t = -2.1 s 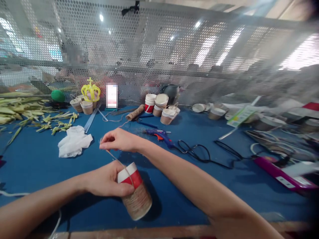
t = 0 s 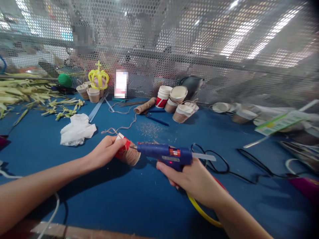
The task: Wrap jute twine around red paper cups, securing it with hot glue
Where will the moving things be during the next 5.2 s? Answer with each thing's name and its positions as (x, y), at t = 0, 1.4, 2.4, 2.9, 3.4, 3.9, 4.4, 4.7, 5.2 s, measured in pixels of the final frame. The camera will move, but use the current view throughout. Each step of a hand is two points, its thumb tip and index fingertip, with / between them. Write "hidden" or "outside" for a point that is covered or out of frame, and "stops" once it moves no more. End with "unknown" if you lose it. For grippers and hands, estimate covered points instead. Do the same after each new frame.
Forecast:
blue hot glue gun: (169, 155) (166, 164) (169, 159) (167, 165) (170, 155) (170, 155) (169, 162) (167, 166) (170, 159)
left hand: (129, 140)/(133, 151) (130, 141)/(135, 154) (129, 144)/(132, 155) (130, 143)/(135, 155) (128, 146)/(129, 156) (128, 146)/(129, 158) (129, 144)/(133, 156) (129, 143)/(134, 155) (128, 145)/(131, 157)
right hand: (157, 163)/(164, 170) (162, 164)/(157, 171) (159, 166)/(158, 173) (160, 166)/(161, 176) (161, 164)/(170, 182) (162, 168)/(161, 171) (160, 166)/(159, 174) (160, 167)/(159, 176) (161, 169)/(160, 174)

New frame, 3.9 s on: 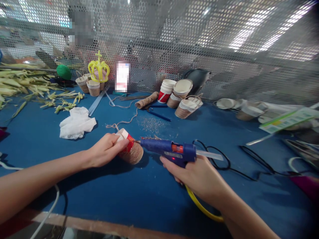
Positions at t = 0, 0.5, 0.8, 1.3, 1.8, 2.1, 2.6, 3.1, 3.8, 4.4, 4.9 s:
red paper cup partly wrapped in twine: (130, 148) (129, 147) (129, 146) (130, 148) (130, 148) (130, 148) (129, 147) (130, 150) (135, 152) (137, 157) (138, 160)
blue hot glue gun: (172, 151) (171, 157) (169, 161) (172, 155) (171, 149) (169, 145) (172, 124) (160, 126) (172, 130) stops
jute twine strand: (125, 123) (125, 123) (125, 123) (125, 123) (125, 123) (125, 123) (125, 123) (125, 123) (135, 130) (145, 131) (143, 133)
left hand: (129, 140)/(129, 152) (129, 138)/(133, 151) (130, 137)/(135, 149) (129, 139)/(131, 151) (128, 140)/(127, 152) (128, 139)/(125, 153) (131, 132)/(134, 146) (132, 136)/(137, 148) (130, 152)/(134, 156) (132, 156)/(136, 159) (133, 159)/(140, 162)
right hand: (163, 163)/(162, 166) (161, 161)/(160, 169) (161, 162)/(160, 171) (163, 165)/(161, 170) (161, 158)/(170, 172) (159, 153)/(167, 164) (169, 127)/(172, 136) (163, 124)/(167, 130) (138, 141)/(139, 138) (146, 141)/(147, 145) (144, 142)/(145, 146)

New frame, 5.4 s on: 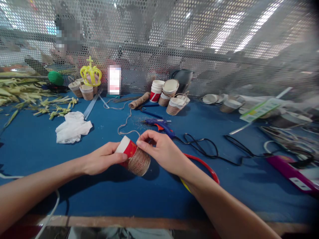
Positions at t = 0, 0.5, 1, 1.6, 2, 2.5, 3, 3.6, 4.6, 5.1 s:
red paper cup partly wrapped in twine: (134, 157) (134, 157) (133, 158) (128, 144) (128, 143) (126, 144) (128, 155) (125, 144) (123, 143) (123, 142)
blue hot glue gun: (162, 126) (162, 126) (162, 126) (162, 126) (162, 126) (162, 126) (162, 126) (160, 124) (161, 143) (157, 150)
jute twine strand: (136, 132) (136, 132) (136, 133) (123, 122) stops
left hand: (129, 157)/(135, 159) (129, 158)/(135, 163) (130, 158)/(134, 165) (126, 149)/(132, 147) (130, 153)/(131, 152) (129, 145)/(130, 146) (132, 151)/(126, 161) (125, 137)/(123, 150) (125, 135)/(128, 146) (125, 135)/(132, 145)
right hand: (138, 141)/(138, 145) (138, 143)/(138, 146) (137, 141)/(138, 146) (136, 140)/(132, 138) (134, 144)/(132, 135) (130, 154)/(128, 136) (124, 165)/(123, 140) (164, 124)/(164, 124) (151, 152)/(159, 159) (151, 155)/(153, 157)

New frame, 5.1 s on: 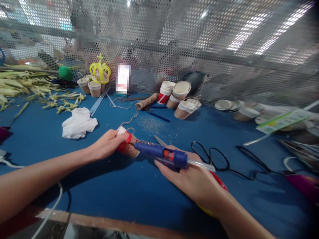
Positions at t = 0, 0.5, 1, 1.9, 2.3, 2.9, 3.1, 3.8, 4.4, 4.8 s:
blue hot glue gun: (164, 155) (163, 160) (164, 157) (168, 152) (168, 152) (170, 148) (170, 152) (171, 151) (166, 159) (167, 159)
left hand: (131, 136)/(137, 147) (130, 136)/(138, 146) (130, 137)/(137, 145) (131, 136)/(135, 148) (130, 137)/(133, 150) (130, 139)/(130, 150) (130, 140)/(129, 151) (130, 139)/(129, 151) (132, 138)/(139, 150) (132, 138)/(139, 149)
right hand: (157, 159)/(158, 162) (156, 162)/(158, 167) (157, 162)/(159, 165) (161, 154)/(159, 160) (160, 160)/(164, 171) (161, 156)/(172, 169) (160, 158)/(172, 170) (162, 156)/(165, 164) (161, 163)/(161, 168) (161, 164)/(163, 169)

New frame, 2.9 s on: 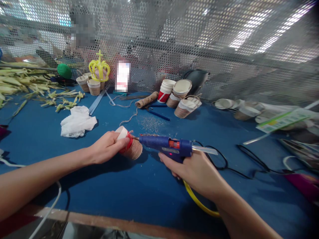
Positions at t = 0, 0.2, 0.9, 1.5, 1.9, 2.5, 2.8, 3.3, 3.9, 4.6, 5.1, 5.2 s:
red paper cup partly wrapped in twine: (129, 144) (129, 144) (129, 144) (128, 143) (128, 143) (128, 143) (129, 143) (129, 143) (128, 143) (128, 144) (137, 161) (138, 162)
blue hot glue gun: (169, 147) (170, 151) (170, 150) (166, 158) (166, 158) (168, 154) (169, 150) (166, 144) (174, 132) (165, 124) (171, 128) (171, 128)
jute twine strand: (128, 121) (128, 121) (128, 121) (128, 121) (128, 121) (128, 121) (128, 121) (128, 121) (128, 121) (128, 121) (141, 135) (144, 137)
left hand: (129, 138)/(129, 149) (129, 139)/(128, 150) (129, 138)/(128, 150) (131, 137)/(138, 148) (131, 137)/(138, 148) (131, 137)/(136, 151) (130, 136)/(128, 150) (129, 137)/(118, 148) (129, 135)/(123, 147) (129, 137)/(124, 151) (134, 162)/(125, 173) (135, 163)/(124, 174)
right hand: (161, 155)/(172, 168) (160, 157)/(172, 169) (161, 155)/(164, 163) (161, 162)/(161, 167) (160, 163)/(163, 169) (163, 157)/(159, 162) (161, 157)/(163, 162) (160, 149)/(166, 157) (164, 142)/(168, 142) (168, 124)/(173, 131) (146, 127)/(128, 148) (145, 128)/(127, 140)

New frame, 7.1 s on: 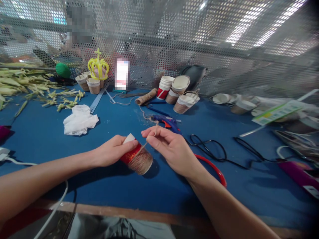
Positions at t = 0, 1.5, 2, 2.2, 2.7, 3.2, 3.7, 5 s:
red paper cup partly wrapped in twine: (137, 156) (139, 156) (132, 142) (134, 139) (135, 138) (136, 136) (137, 138) (164, 109)
jute twine strand: (147, 141) (149, 132) (145, 122) stops
left hand: (139, 141)/(132, 155) (139, 145)/(134, 160) (133, 127)/(135, 140) (136, 136)/(139, 136) (136, 142)/(140, 136) (136, 141)/(140, 136) (136, 142)/(142, 136) (135, 154)/(132, 129)
right hand: (148, 136)/(149, 142) (143, 139)/(142, 143) (140, 140)/(137, 135) (141, 137)/(138, 132) (142, 137)/(139, 132) (144, 134)/(139, 132) (144, 134)/(141, 134) (181, 107)/(169, 107)

